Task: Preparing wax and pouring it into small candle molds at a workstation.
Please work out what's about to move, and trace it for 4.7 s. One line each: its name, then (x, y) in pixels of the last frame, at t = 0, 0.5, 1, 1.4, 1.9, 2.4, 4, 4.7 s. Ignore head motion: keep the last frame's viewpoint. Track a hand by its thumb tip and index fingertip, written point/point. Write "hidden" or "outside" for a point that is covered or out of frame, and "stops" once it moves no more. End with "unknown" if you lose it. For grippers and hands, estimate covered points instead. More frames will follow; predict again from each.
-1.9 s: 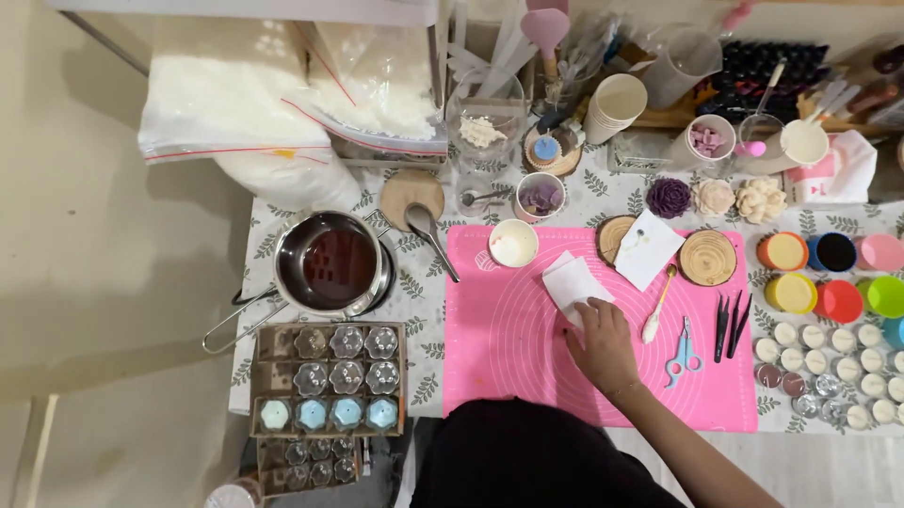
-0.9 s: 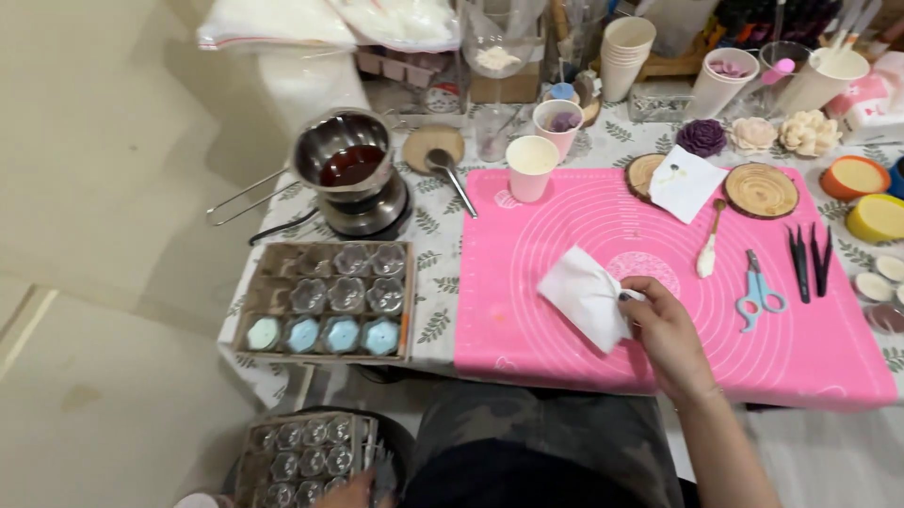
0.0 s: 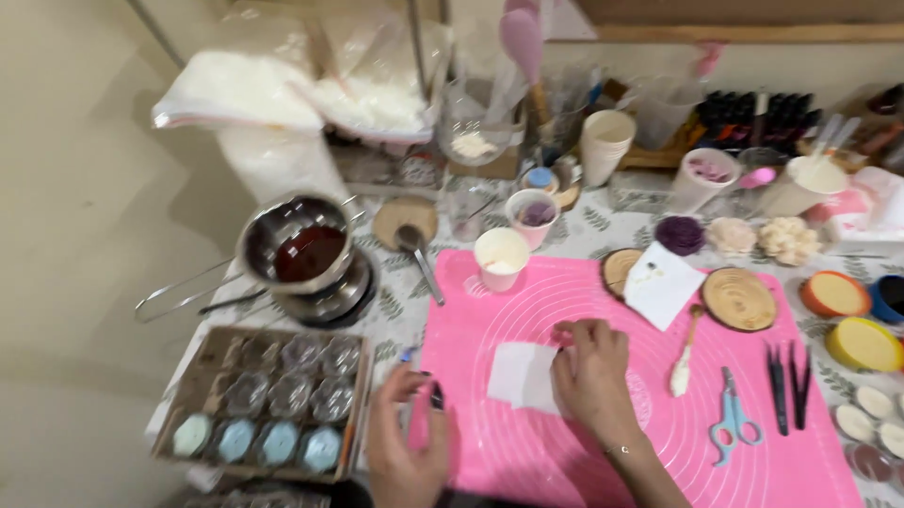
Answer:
steel melting pot with wire handle: (297, 246) (297, 246) (297, 246) (297, 246) (297, 246) (297, 246) (695, 272) outside
large steel spoon: (417, 255) (417, 255) (417, 255) (417, 255) (417, 255) (431, 254) outside outside
plain white folded tissue: (528, 375) (558, 369) (540, 379) (556, 376) (582, 366) stops
left hand: (435, 404)/(402, 367) (146, 401)/(140, 395) (493, 397)/(504, 397) (533, 403)/(526, 354) (333, 366)/(322, 331) (213, 317)/(163, 245) (593, 370)/(591, 372) outside
right hand: (562, 357)/(554, 334) (392, 406)/(391, 371) (603, 393)/(595, 379) outside (889, 337)/(890, 328) (448, 298)/(458, 285) outside outside

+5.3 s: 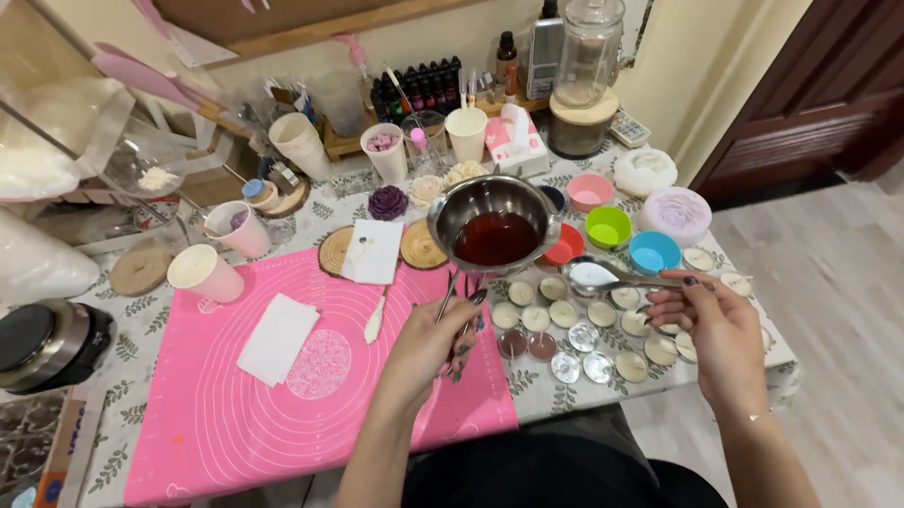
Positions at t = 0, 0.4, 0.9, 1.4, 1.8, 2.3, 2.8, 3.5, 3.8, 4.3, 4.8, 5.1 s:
steel melting pot with wire handle: (493, 224) (407, 235) (424, 231) (442, 219) (425, 224) (413, 219) stops
large steel spoon: (621, 279) (531, 271) (577, 256) (595, 246) (595, 244) (617, 260) (630, 277) (486, 255) (440, 199) (356, 204) (346, 182) (340, 191)
plain white folded tissue: (278, 339) (278, 339) (278, 339) (278, 339) (278, 339) (278, 339) (278, 339) (278, 339) (264, 339) (263, 328) (280, 337) (284, 334)
white tissue with wax spots: (371, 251) (371, 251) (371, 251) (371, 251) (371, 251) (404, 177) (269, 279) (236, 327) (247, 329) (235, 324) (252, 321) (256, 323)
left hand: (476, 306)/(472, 329) (399, 322)/(399, 348) (415, 312)/(414, 341) (440, 292)/(441, 314) (416, 280)/(422, 302) (386, 203)/(379, 191) (260, 264)/(253, 254) (245, 361)/(243, 344) (263, 362)/(236, 334) (257, 345)/(239, 324) (255, 347)/(219, 319) (257, 349)/(208, 332)
right hand: (691, 285)/(664, 277) (599, 265)/(574, 261) (647, 258)/(622, 256) (679, 254)/(653, 249) (679, 253)/(654, 248) (707, 271)/(683, 266) (703, 271)/(688, 270) (573, 233)/(558, 244) (524, 196)/(504, 195) (428, 157)/(409, 168) (344, 259)/(323, 232) (361, 275)/(332, 231)

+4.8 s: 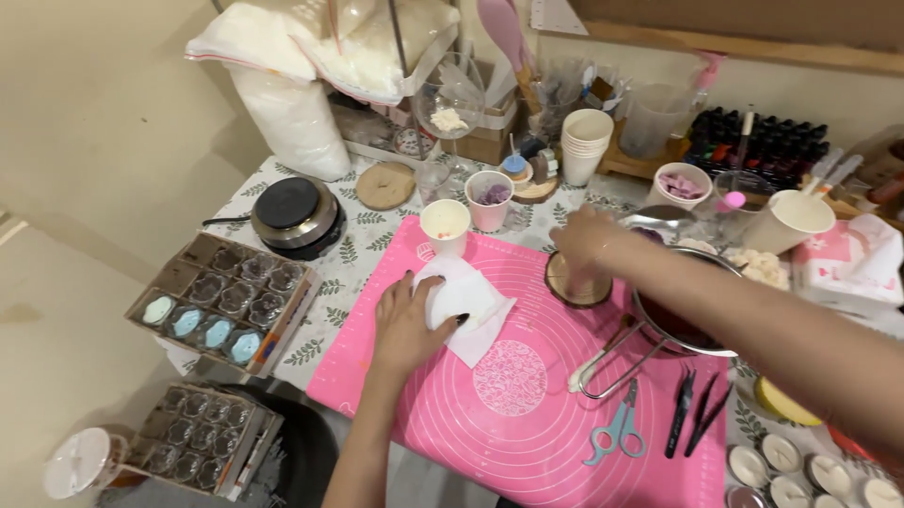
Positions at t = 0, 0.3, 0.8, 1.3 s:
large steel spoon: (643, 222) (625, 224) (519, 256) (575, 281)
white tissue with wax spots: (456, 294) (457, 296) (430, 300) (447, 321)
round wood slice with dark bark: (578, 279) (576, 274) (459, 293) (479, 300)
left hand: (454, 324)/(437, 279) (456, 327)/(421, 284) (465, 349)/(408, 289) (416, 309)/(404, 292)
right hand: (573, 285)/(559, 243) (578, 309)/(562, 244) (467, 333)/(458, 264) (578, 217)/(557, 239)

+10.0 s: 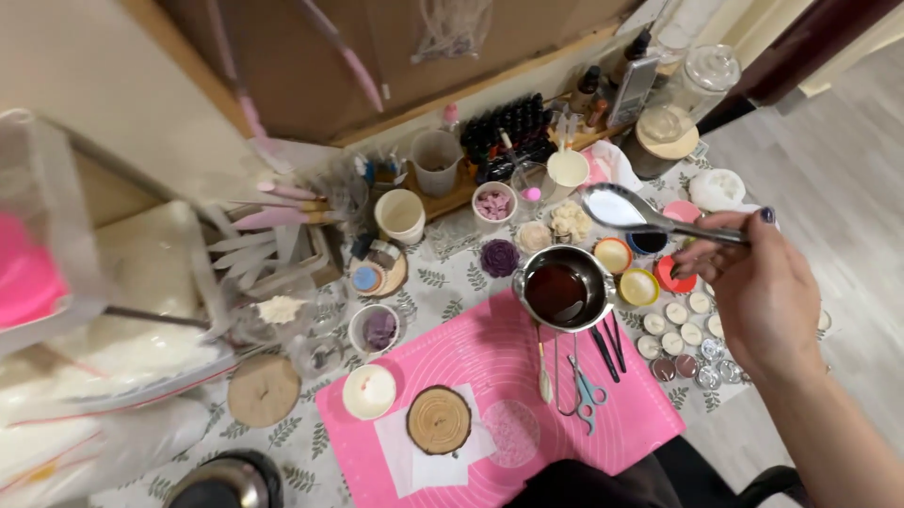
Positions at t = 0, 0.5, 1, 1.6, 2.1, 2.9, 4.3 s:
large steel spoon: (653, 219) (789, 265) (848, 366) (773, 294) (774, 334) (742, 258) (740, 332)
right hand: (759, 219)/(703, 224) outside/(842, 306) outside/(894, 408) (851, 332)/(816, 314) (851, 369)/(813, 349) (811, 270)/(780, 262) (815, 361)/(800, 355)

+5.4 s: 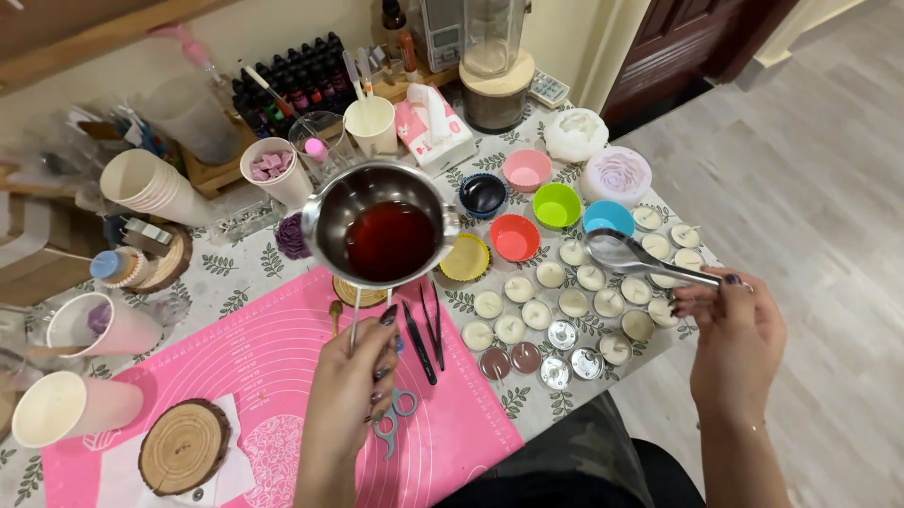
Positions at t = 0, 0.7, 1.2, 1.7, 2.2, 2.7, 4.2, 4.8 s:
steel melting pot with wire handle: (380, 224) (449, 205) (464, 207) (468, 206) (467, 197) (459, 197) (443, 190) (458, 188)
large steel spoon: (650, 264) (534, 188) (497, 170) (515, 197) (503, 219) (518, 208) (560, 213) (499, 199)
left hand: (385, 325)/(389, 347) (447, 303)/(453, 322) (453, 307)/(458, 327) (461, 304)/(463, 324) (467, 295)/(468, 312) (459, 293)/(465, 309) (447, 286)/(452, 304) (451, 282)/(452, 302)
right hand: (732, 282)/(707, 271) (616, 178)/(597, 173) (541, 184)/(522, 167) (559, 174)/(547, 172) (558, 189)/(545, 194) (572, 182)/(557, 186) (605, 208)/(593, 203) (553, 171)/(538, 175)

